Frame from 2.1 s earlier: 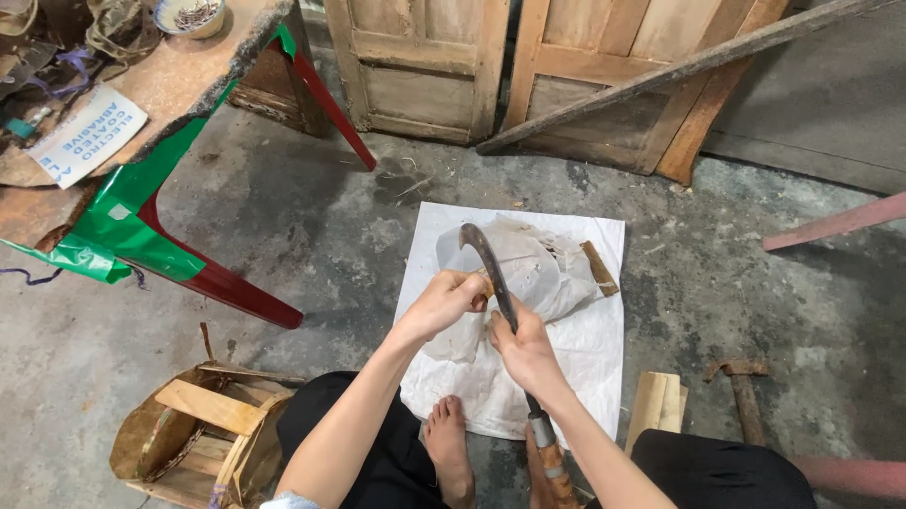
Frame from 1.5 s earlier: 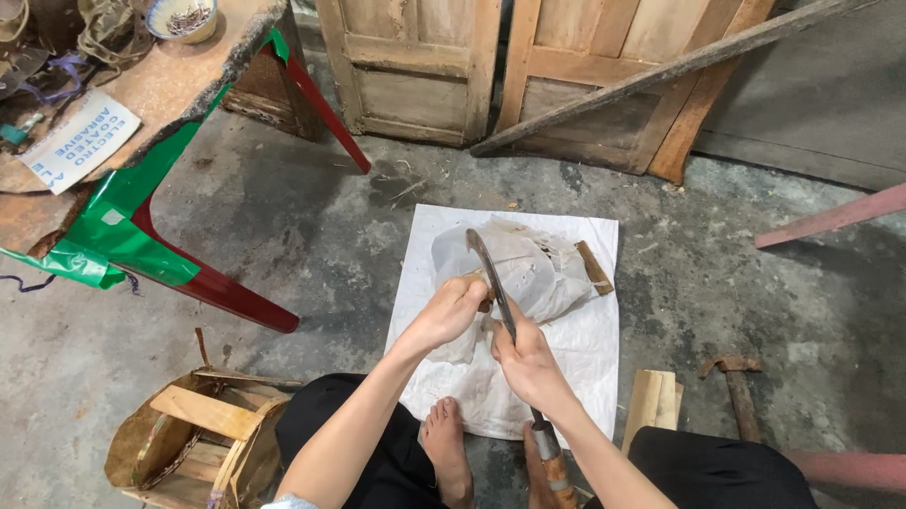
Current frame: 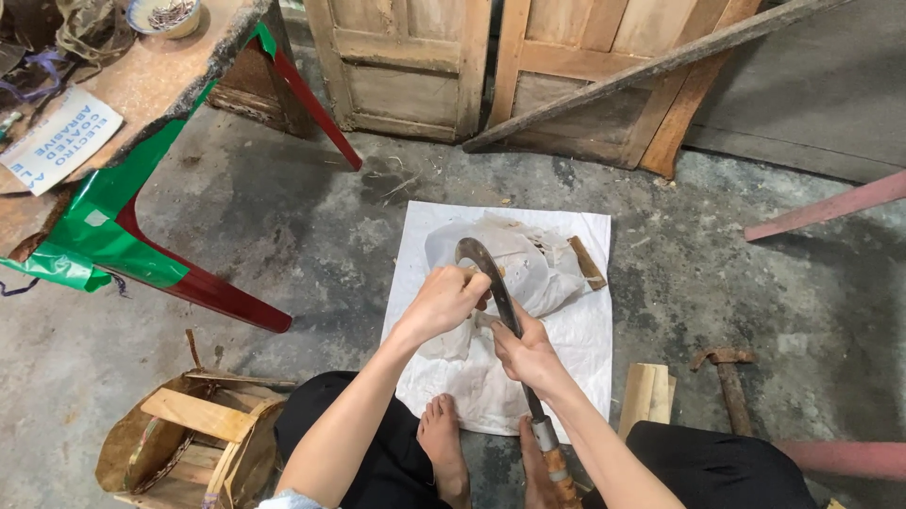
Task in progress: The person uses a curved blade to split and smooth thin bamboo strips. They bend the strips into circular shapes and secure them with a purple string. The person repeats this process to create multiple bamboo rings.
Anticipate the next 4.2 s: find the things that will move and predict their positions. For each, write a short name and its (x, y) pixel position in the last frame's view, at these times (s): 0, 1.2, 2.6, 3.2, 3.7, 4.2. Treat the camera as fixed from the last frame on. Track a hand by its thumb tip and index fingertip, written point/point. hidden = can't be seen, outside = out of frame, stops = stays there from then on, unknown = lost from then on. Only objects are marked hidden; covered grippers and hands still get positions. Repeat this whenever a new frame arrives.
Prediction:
curved billhook blade with wooden handle: (529, 392) (529, 397) (575, 381) (599, 382) (563, 373) (539, 366)
thin bamboo strip with green skin: (474, 294) (487, 294) (437, 292) (427, 290) (454, 298) (477, 264)
thin pale yellow bamboo strip: hidden hidden (525, 283) (538, 290) (513, 279) (501, 264)
left hand: (483, 281)/(481, 312) (487, 282)/(480, 308) (410, 284)/(399, 307) (375, 280)/(366, 301) (457, 262)/(446, 243) (478, 279)/(473, 270)
right hand: (498, 323)/(482, 311) (501, 327)/(484, 298) (547, 297)/(557, 322) (578, 303)/(590, 329) (539, 293)/(542, 307) (511, 288)/(507, 264)

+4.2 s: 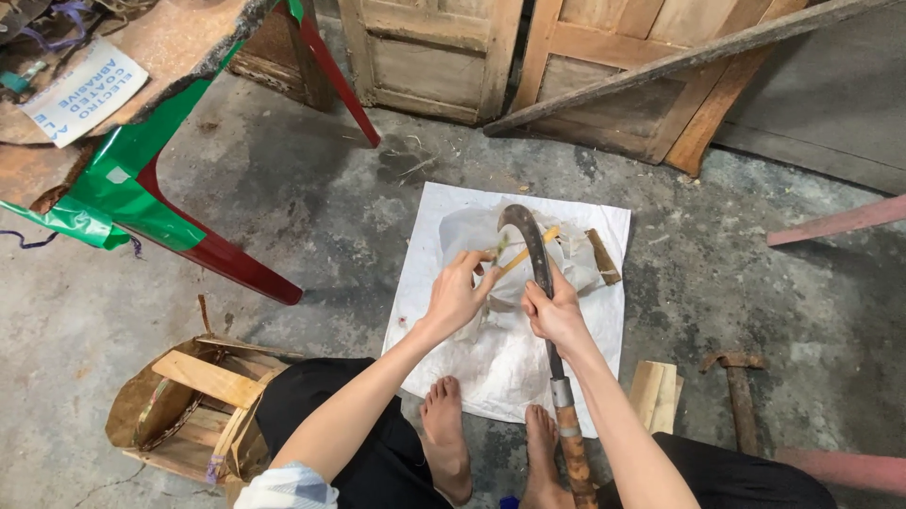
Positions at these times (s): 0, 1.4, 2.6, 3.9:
curved billhook blade with wooden handle: (555, 362) (575, 367) (559, 371) (576, 372)
thin bamboo strip with green skin: (495, 254) (448, 237) (564, 227) (541, 211)
thin pale yellow bamboo strip: (521, 256) (607, 223) (603, 211) (616, 218)
left hand: (496, 270)/(491, 260) (450, 236)/(460, 257) (525, 264)/(511, 251) (506, 260)/(506, 252)
right hand: (530, 281)/(528, 256) (549, 277)/(552, 286) (531, 284)/(527, 287) (551, 284)/(555, 292)

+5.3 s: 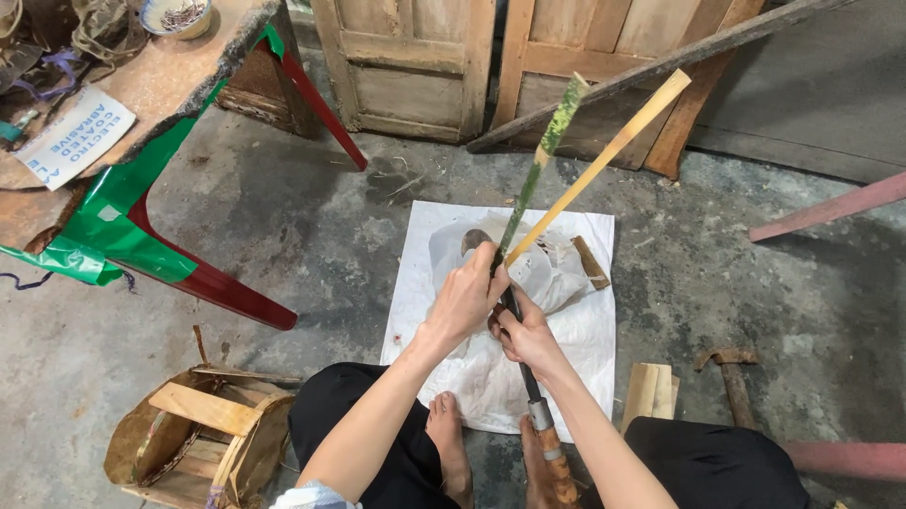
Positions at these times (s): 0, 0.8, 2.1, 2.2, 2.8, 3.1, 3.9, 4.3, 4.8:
curved billhook blade with wooden handle: (529, 380) (542, 379) (557, 376) (555, 377) (568, 373) (575, 371) (528, 381) (508, 395) (524, 399)
thin bamboo strip with green skin: (520, 209) (474, 200) (419, 228) (416, 227) (377, 236) (367, 235) (420, 207) (376, 220) (370, 215)
thin pale yellow bamboo strip: (573, 192) (555, 190) (600, 215) (604, 211) (619, 224) (626, 227) (532, 202) (511, 189) (534, 184)
left hand: (501, 267)/(496, 258) (496, 252)/(492, 251) (440, 247)/(464, 269) (438, 249)/(464, 270) (397, 243)/(426, 258) (388, 242)/(418, 256) (435, 205)/(438, 230) (365, 215)/(405, 241) (356, 204)/(394, 232)
right hand: (499, 307)/(490, 284) (510, 299)/(513, 304) (529, 291)/(537, 300) (526, 292)/(535, 301) (543, 285)/(551, 300) (551, 281)/(560, 298) (490, 303)/(487, 275) (477, 330)/(483, 296) (497, 339)/(487, 334)

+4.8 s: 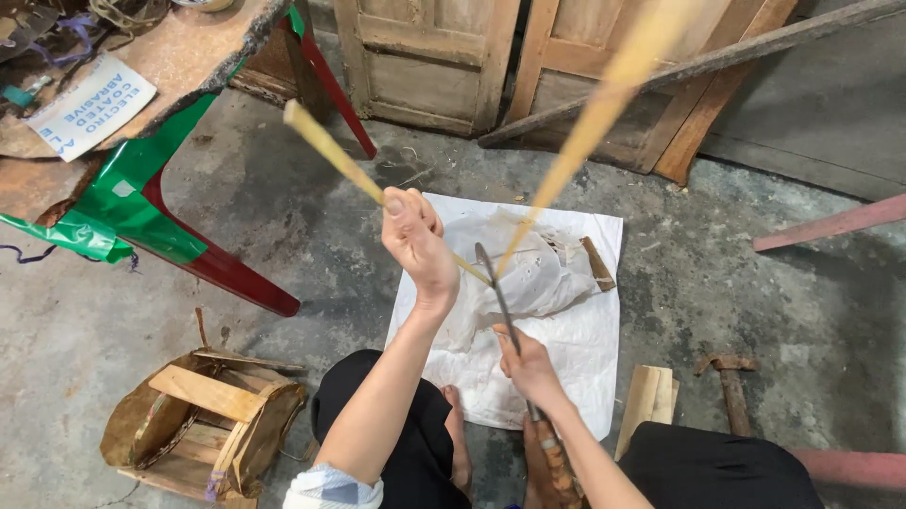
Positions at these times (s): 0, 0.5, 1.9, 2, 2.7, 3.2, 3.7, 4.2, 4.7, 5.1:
curved billhook blade with wooden handle: (529, 399) (535, 398) (536, 403) (551, 404) (596, 408) (833, 427) (701, 400) (628, 391) (590, 398) (629, 440)
thin bamboo strip with green skin: (395, 208) (438, 186) (402, 205) (358, 210) (378, 231) (377, 224) (452, 220) (493, 218) (500, 224) (514, 234)
thin pale yellow bamboo strip: (552, 184) hidden (584, 182) (586, 194) (601, 275) (601, 275) (601, 275) (601, 275) (601, 275) (593, 261)
left hand: (383, 197)/(417, 226) (430, 181)/(459, 222) (384, 200)/(433, 222) (307, 192)/(366, 230) (253, 189)/(312, 207) (288, 213)/(315, 199) (392, 192)/(399, 179) (419, 196)/(426, 184) (425, 201)/(431, 190) (437, 205)/(442, 194)
right hand: (505, 337)/(494, 332) (509, 336)/(504, 332) (501, 354)/(496, 339) (528, 364)/(521, 355) (581, 353)/(580, 360) (784, 347)/(759, 325) (675, 414)/(676, 413) (637, 408)/(642, 410) (599, 403)/(608, 406) (618, 330)/(635, 308)

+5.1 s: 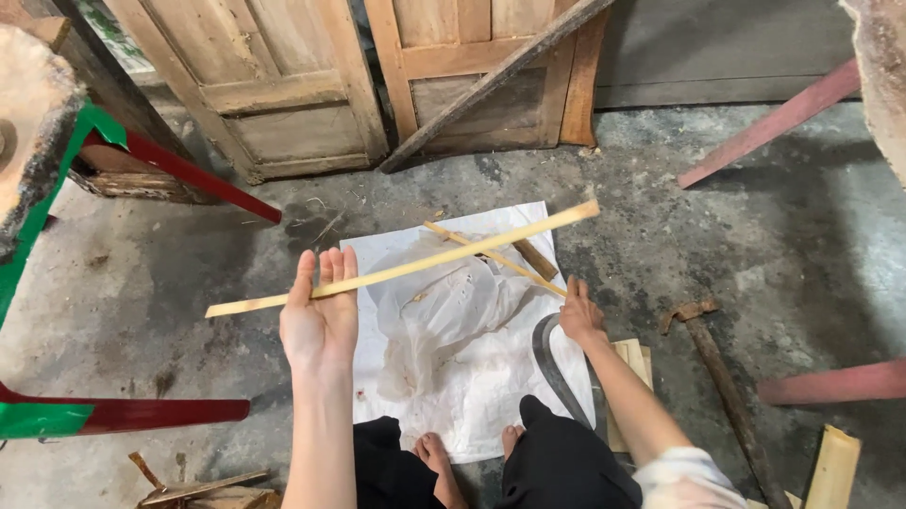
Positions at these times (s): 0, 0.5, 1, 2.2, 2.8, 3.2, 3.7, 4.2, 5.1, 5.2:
thin bamboo strip with green skin: (399, 270) (403, 268) (372, 279) (391, 258) (414, 250) (400, 266) (392, 290) (411, 319) (444, 377) (447, 383)
thin pale yellow bamboo strip: (503, 260) (576, 288) (730, 441) outside hidden hidden hidden hidden hidden hidden
left hand: (299, 273)/(306, 256) (301, 274)/(309, 259) (287, 291)/(311, 258) (308, 287)/(333, 246) (307, 263)/(321, 241) (286, 280)/(277, 251) (264, 286)/(254, 256) (308, 283)/(304, 254) (385, 318)/(399, 294) (393, 322)/(406, 303)
right hand: (565, 306)/(574, 278) (577, 334)/(582, 318) outside/(703, 499) (437, 431)/(435, 439) (525, 235)/(533, 190) (504, 207)/(484, 184) (524, 218)/(524, 193) (511, 239)/(494, 222) (508, 283)/(465, 245) (501, 288)/(453, 243)

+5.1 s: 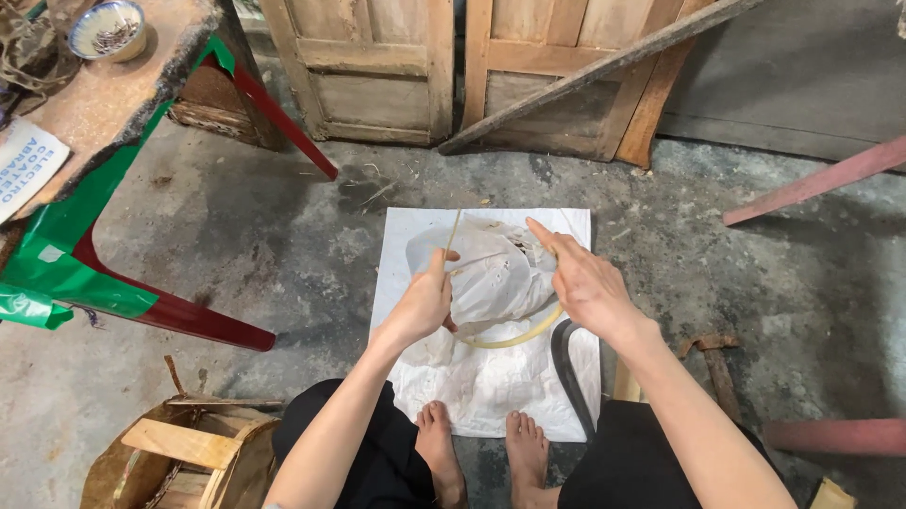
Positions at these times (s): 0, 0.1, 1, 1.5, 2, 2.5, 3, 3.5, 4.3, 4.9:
thin bamboo strip with green skin: (488, 345) (489, 351) (483, 369) (481, 379) (482, 395) (486, 402) (481, 372) (487, 384) (485, 396) (491, 396)
left hand: (445, 280)/(460, 262) (450, 286)/(462, 272) (470, 293)/(471, 295) (481, 284)/(473, 311) (496, 309)/(467, 331) (485, 315)/(472, 325) (480, 304)/(465, 315) (479, 313)/(470, 328) (485, 328)/(470, 337) (488, 313)/(476, 324)
right hand: (567, 271)/(533, 228) (558, 274)/(523, 224) (531, 289)/(519, 281) (518, 304)/(514, 298) (508, 322)/(511, 324) (503, 330)/(513, 319) (502, 314)/(501, 310) (511, 319)/(508, 323) (506, 327)/(504, 333) (501, 320)/(517, 330)

